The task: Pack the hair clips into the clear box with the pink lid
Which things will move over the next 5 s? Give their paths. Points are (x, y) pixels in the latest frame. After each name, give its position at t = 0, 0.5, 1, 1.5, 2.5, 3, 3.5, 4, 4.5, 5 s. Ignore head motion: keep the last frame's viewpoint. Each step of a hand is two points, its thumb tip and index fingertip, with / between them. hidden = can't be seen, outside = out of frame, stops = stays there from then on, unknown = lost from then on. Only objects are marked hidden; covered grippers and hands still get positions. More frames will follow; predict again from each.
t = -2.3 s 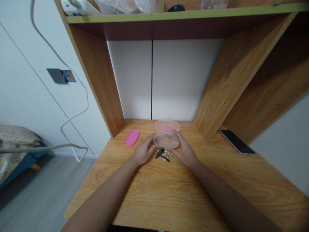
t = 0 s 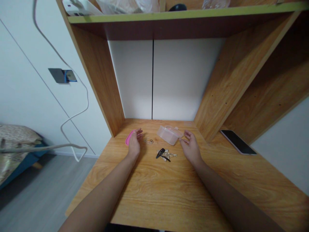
left hand: (134, 131)/(141, 129) (136, 131)/(143, 130) (146, 143)/(150, 134) (151, 145)/(154, 142) (150, 146)/(151, 147) (152, 146)/(151, 147) (157, 149)/(160, 147) (154, 145)/(150, 150) (153, 144)/(155, 135) (155, 145)/(156, 140)
right hand: (181, 138)/(185, 131) (180, 138)/(184, 132) (176, 141)/(176, 134) (175, 142)/(174, 137) (175, 143)/(174, 140) (175, 142)/(174, 140) (176, 142)/(175, 140) (176, 143)/(174, 141) (174, 144)/(172, 142) (174, 145)/(170, 138)

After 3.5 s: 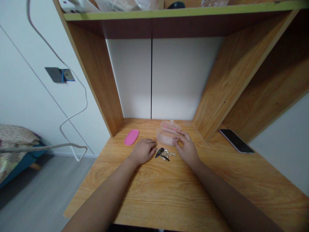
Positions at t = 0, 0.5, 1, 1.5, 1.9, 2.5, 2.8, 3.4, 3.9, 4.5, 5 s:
clear plastic box with hinged lid: (168, 134) (166, 134) (164, 134) (164, 135) (163, 135) (162, 132) stops
black hair clip: (165, 157) (165, 157) (165, 157) (165, 157) (165, 157) (165, 157) (163, 157) (162, 154) (163, 154) (159, 140) (162, 143)
black hair clip: (160, 152) (160, 152) (160, 152) (160, 152) (160, 152) (160, 152) (161, 152) (163, 150) (165, 149) (165, 145) (166, 146)
left hand: (156, 149)/(159, 147) (153, 145)/(149, 149) (153, 144)/(154, 135) (154, 145)/(155, 139) (154, 146)/(157, 135) (155, 149)/(158, 137) (157, 161)/(159, 153) (156, 157)/(157, 154) (157, 155)/(157, 155) (154, 142)/(154, 143) (158, 145)/(160, 144)
right hand: (175, 141)/(174, 139) (175, 142)/(173, 141) (173, 143)/(171, 141) (173, 145)/(169, 138) (174, 143)/(171, 136) (165, 159)/(162, 156) (166, 160)/(160, 157) (167, 154)/(165, 156) (168, 150)/(165, 150) (171, 147)/(165, 141) (170, 146)/(169, 139)

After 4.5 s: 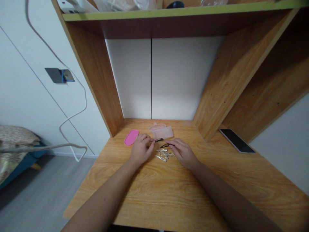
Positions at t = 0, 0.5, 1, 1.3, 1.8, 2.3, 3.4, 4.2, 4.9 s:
black hair clip: (159, 140) (162, 143) (164, 146) (164, 146) (164, 147) (159, 141) (159, 143) (156, 137) (158, 144)
black hair clip: (165, 146) (166, 146) (167, 144) (167, 144) (165, 147) (160, 141) (160, 143) (157, 137) (159, 144)
left hand: (154, 142)/(154, 144) (158, 145)/(160, 144) (159, 150)/(164, 147) (160, 151)/(164, 148) (160, 151)/(162, 147) (155, 143)/(155, 143) (155, 145)/(155, 146) (152, 140)/(153, 138) (154, 141)/(156, 140)
right hand: (171, 147)/(165, 142) (170, 146)/(168, 139) (170, 145)/(168, 140) (170, 145)/(169, 143) (169, 148)/(169, 148) (166, 150)/(167, 136) (173, 143)/(175, 131) (172, 143)/(170, 142) (170, 144)/(169, 143)

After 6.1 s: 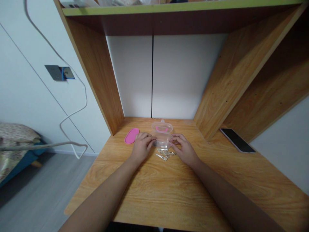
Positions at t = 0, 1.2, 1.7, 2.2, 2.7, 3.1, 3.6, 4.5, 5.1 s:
straight gold hair clip: (162, 157) (162, 157) (162, 157) (162, 157) (161, 163) (161, 163) (162, 163) (160, 145) (162, 144)
left hand: (153, 140)/(156, 139) (155, 143)/(155, 137) (156, 143)/(155, 136) (152, 140)/(154, 137) (159, 155)/(157, 157) (163, 161)/(159, 161) (163, 164)/(161, 165) (160, 148)/(159, 148) (160, 147)/(163, 145)
right hand: (171, 143)/(170, 143) (174, 143)/(172, 140) (169, 150)/(165, 150) (166, 161)/(163, 158) (167, 162)/(163, 162) (169, 152)/(165, 152) (169, 151)/(166, 151) (169, 154)/(166, 154) (169, 151)/(165, 151)

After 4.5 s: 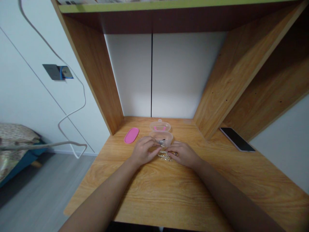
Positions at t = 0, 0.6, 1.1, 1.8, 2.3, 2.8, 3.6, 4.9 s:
straight gold hair clip: (160, 144) (161, 144) (163, 148) (164, 150) (166, 147) (166, 149) (169, 156) (170, 157)
left hand: (160, 148)/(159, 147) (160, 147)/(163, 144) (163, 152)/(164, 146) (166, 153)/(164, 151) (164, 150)/(162, 155) (165, 153)/(162, 159) (167, 159)/(162, 165) (169, 165)/(165, 163)
right hand: (168, 153)/(165, 153) (168, 150)/(165, 150) (169, 147)/(167, 148) (168, 149)/(165, 147) (170, 146)/(167, 141) (172, 144)/(170, 148) (171, 145)/(173, 156) (173, 142)/(175, 155)

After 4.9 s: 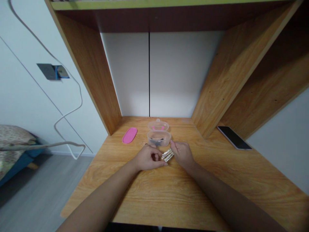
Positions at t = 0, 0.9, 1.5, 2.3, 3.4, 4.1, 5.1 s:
straight gold hair clip: (168, 157) (156, 135) (159, 137) (163, 143) stops
straight gold hair clip: (166, 154) (154, 134) (158, 136) (163, 142) stops
left hand: (167, 164)/(163, 162) (155, 139)/(155, 147) (154, 141)/(155, 142) (159, 145)/(159, 144) (150, 140)/(153, 135) (157, 153)/(162, 151) (160, 155)/(160, 156)
right hand: (171, 142)/(173, 154) (175, 138)/(171, 139) (169, 143)/(167, 137) (168, 146)/(165, 142) (167, 139)/(165, 135) (169, 151)/(168, 153) (174, 154)/(172, 154)

